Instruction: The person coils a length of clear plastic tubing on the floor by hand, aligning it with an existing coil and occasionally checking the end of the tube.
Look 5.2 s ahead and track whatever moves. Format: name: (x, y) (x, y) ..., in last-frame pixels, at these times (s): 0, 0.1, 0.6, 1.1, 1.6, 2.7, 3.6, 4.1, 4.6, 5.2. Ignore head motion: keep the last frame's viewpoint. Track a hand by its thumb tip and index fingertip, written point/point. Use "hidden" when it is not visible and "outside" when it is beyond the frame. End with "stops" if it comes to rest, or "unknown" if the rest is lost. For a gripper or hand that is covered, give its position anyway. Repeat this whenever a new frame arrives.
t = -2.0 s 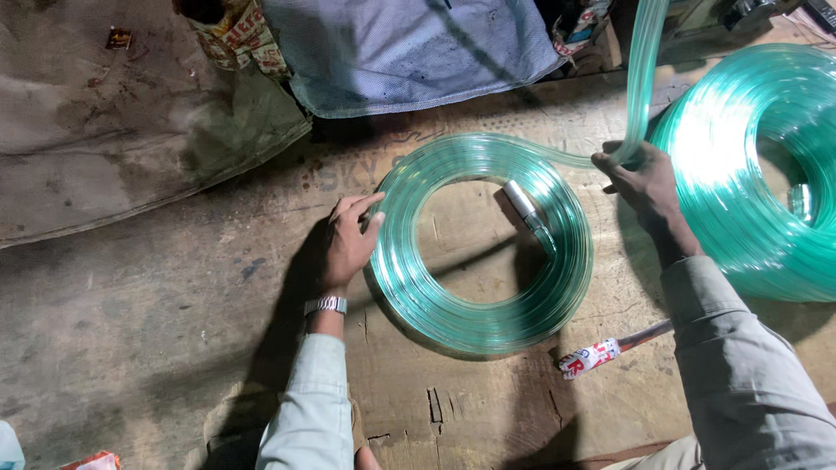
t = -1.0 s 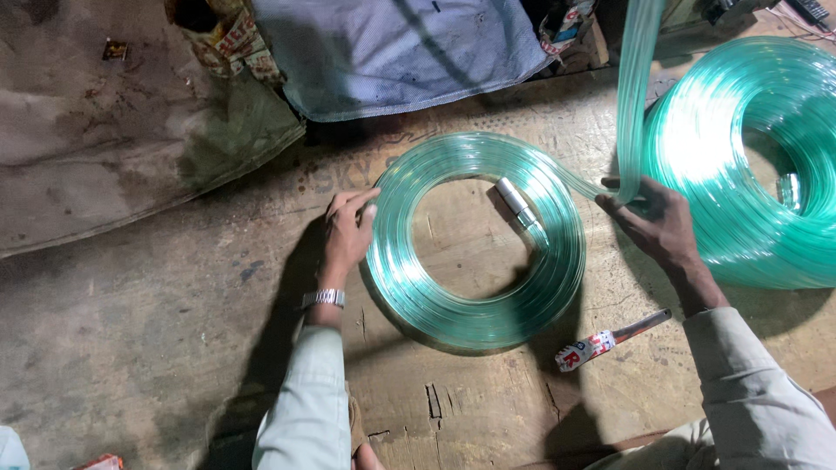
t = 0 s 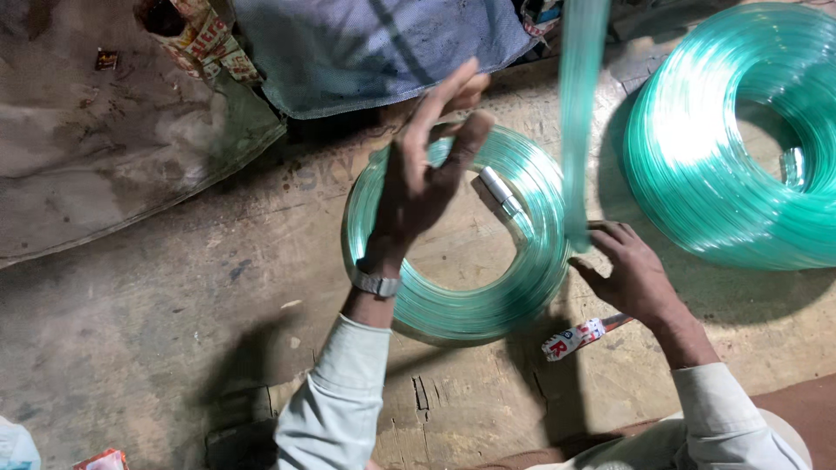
clear green plastic tubing: (460, 231) (466, 234) (485, 239) (501, 240) (489, 236) (478, 242) (463, 254) (469, 240) stops
knife with red-and-white wrapped handle: (597, 328) (597, 328) (597, 328) (597, 328) (597, 328) (597, 328) (641, 311) stops
left hand: (476, 128)/(473, 70) (531, 133)/(512, 64) (570, 252)/(572, 203) (585, 303)/(599, 285) (540, 312)/(555, 281) (500, 298)/(488, 281) (458, 308)/(423, 333) (443, 291)/(424, 308) (402, 287)/(381, 290) (373, 269)/(367, 266)
right hand: (574, 264)/(575, 233) (572, 267)/(568, 236) (583, 226)/(597, 219) (602, 225)/(603, 214) (594, 230)/(602, 213) (560, 306)/(581, 292) (603, 312)/(609, 290) (564, 299)/(593, 260) (559, 307)/(570, 288) (546, 329)/(549, 319)

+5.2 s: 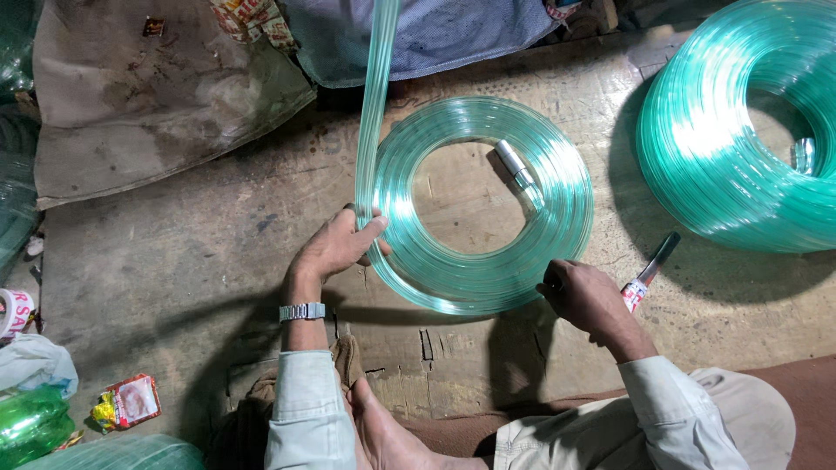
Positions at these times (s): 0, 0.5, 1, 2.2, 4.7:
left hand: (386, 219)/(379, 220) (372, 200)/(367, 204) (372, 205)/(362, 228) (368, 189)/(353, 175) (361, 175)/(365, 161)
right hand: (544, 295)/(548, 286) (509, 314)/(507, 294) (494, 316)/(491, 304) (454, 320)/(437, 307) (535, 1)/outside

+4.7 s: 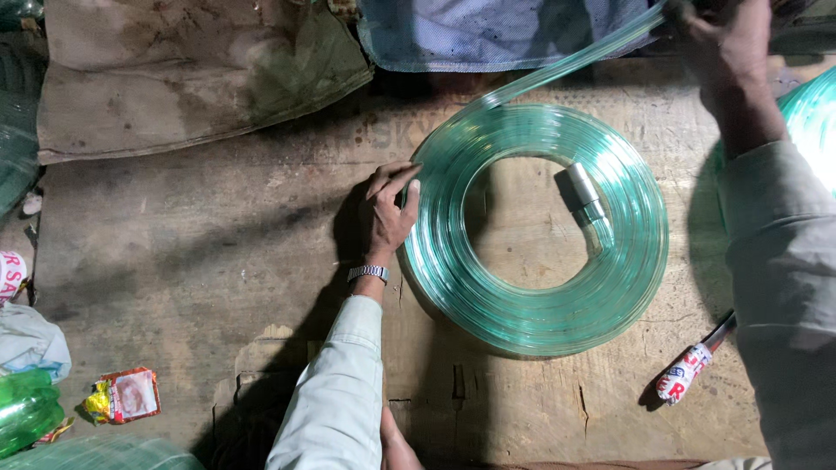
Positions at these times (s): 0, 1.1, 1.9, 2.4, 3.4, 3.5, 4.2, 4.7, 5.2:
clear green plastic tubing: (536, 228) (533, 229) (540, 230) (546, 234) (575, 238) (633, 251) (676, 253) (646, 238) (630, 236)
left hand: (414, 182)/(420, 165) (415, 183)/(420, 171) (411, 185)/(415, 170) (417, 202)/(418, 182) outside outside outside (835, 260)/(822, 223) (815, 291)/(809, 265)
right hand: (663, 9)/outside (650, 80)/(660, 68) (695, 71)/(715, 72) (700, 119)/(722, 106) (719, 175)/(760, 132) (728, 191)/(773, 147) (763, 212)/(732, 195) (714, 218)/(681, 221) (730, 214)/(708, 206)

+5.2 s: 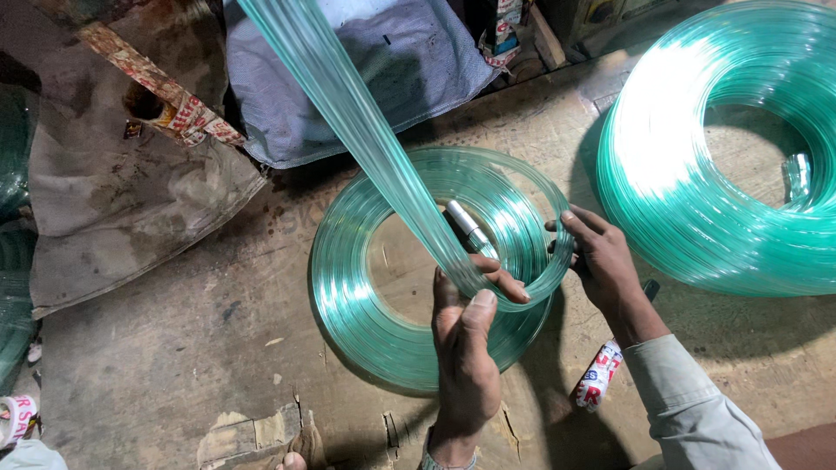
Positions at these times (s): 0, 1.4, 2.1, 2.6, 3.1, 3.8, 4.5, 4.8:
clear green plastic tubing: (438, 266) (439, 271) (424, 282) (413, 282) (413, 280) (423, 285) (423, 279) (421, 277)
left hand: (482, 296)/(495, 271) (361, 278)/(347, 239) (353, 348)/(369, 306) (342, 327)/(356, 282) (345, 311)/(359, 282) (267, 292)/(258, 261) (259, 289)/(269, 284) (263, 287)/(275, 287)
right hand: (562, 214)/(554, 209) (549, 247)/(572, 223) (563, 251)/(580, 233) (534, 303)/(565, 270) (493, 385)/(486, 346) (518, 359)/(508, 341) stops

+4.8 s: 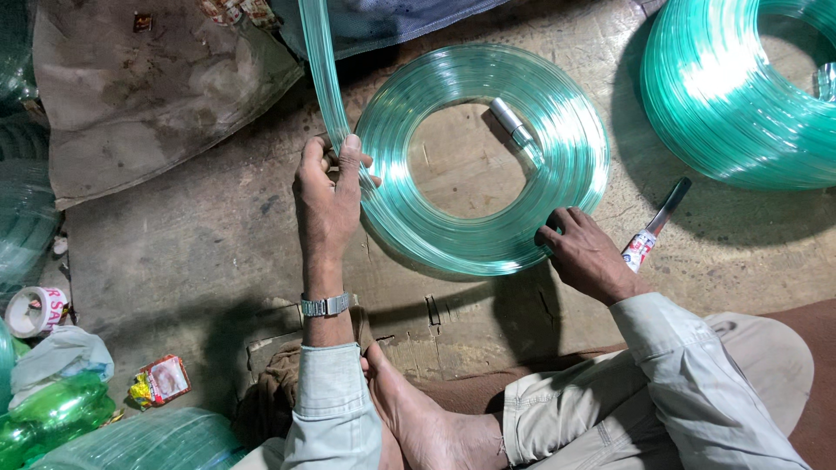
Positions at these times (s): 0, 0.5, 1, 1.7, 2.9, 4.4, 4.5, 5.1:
left hand: (353, 135)/(354, 147) (356, 157)/(356, 168) (357, 165)/(357, 178) (360, 172)/(357, 180) (364, 176)/(349, 170) (362, 137)/(360, 111) stops
right hand: (555, 258)/(547, 239) (539, 273)/(535, 250) (482, 280)/(473, 264) (455, 284)/(450, 270) (422, 270)/(410, 254) outside outside outside

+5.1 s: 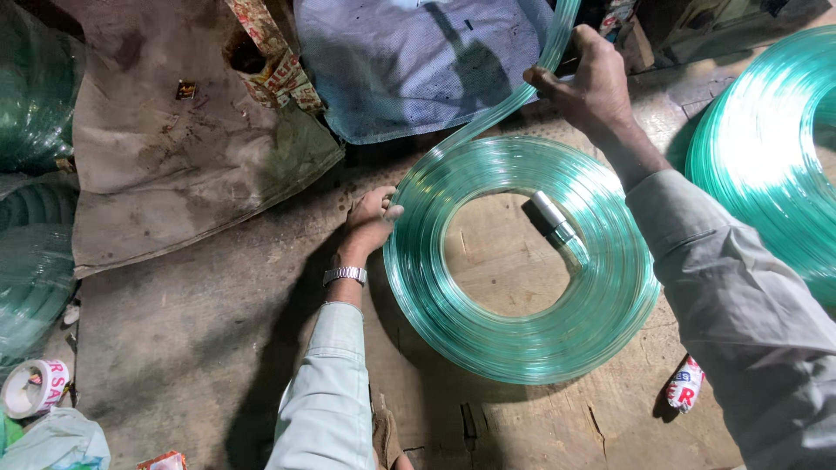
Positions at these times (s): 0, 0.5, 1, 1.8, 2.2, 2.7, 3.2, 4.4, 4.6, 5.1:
clear green plastic tubing: (521, 257) (520, 259) (520, 257) (517, 255) (516, 254) (519, 252) (519, 255) (579, 259) (592, 261) (587, 260)
left hand: (398, 210)/(395, 191) (403, 180)/(418, 162) (412, 190)/(429, 165) (411, 191)/(429, 164) (408, 187)/(426, 164) (404, 193)/(421, 169) (405, 194)/(419, 171) (817, 38)/outside (754, 134)/(758, 121) (561, 235)/(562, 197)
right hand: (526, 72)/(555, 55) (525, 77)/(536, 51) (584, 63)/(603, 36) (591, 106)/(616, 84) (589, 123)/(612, 96) (614, 113)/(626, 81) (640, 139)/(656, 119) (628, 195)/(648, 175) (636, 198)/(653, 173) (635, 183)/(627, 180)

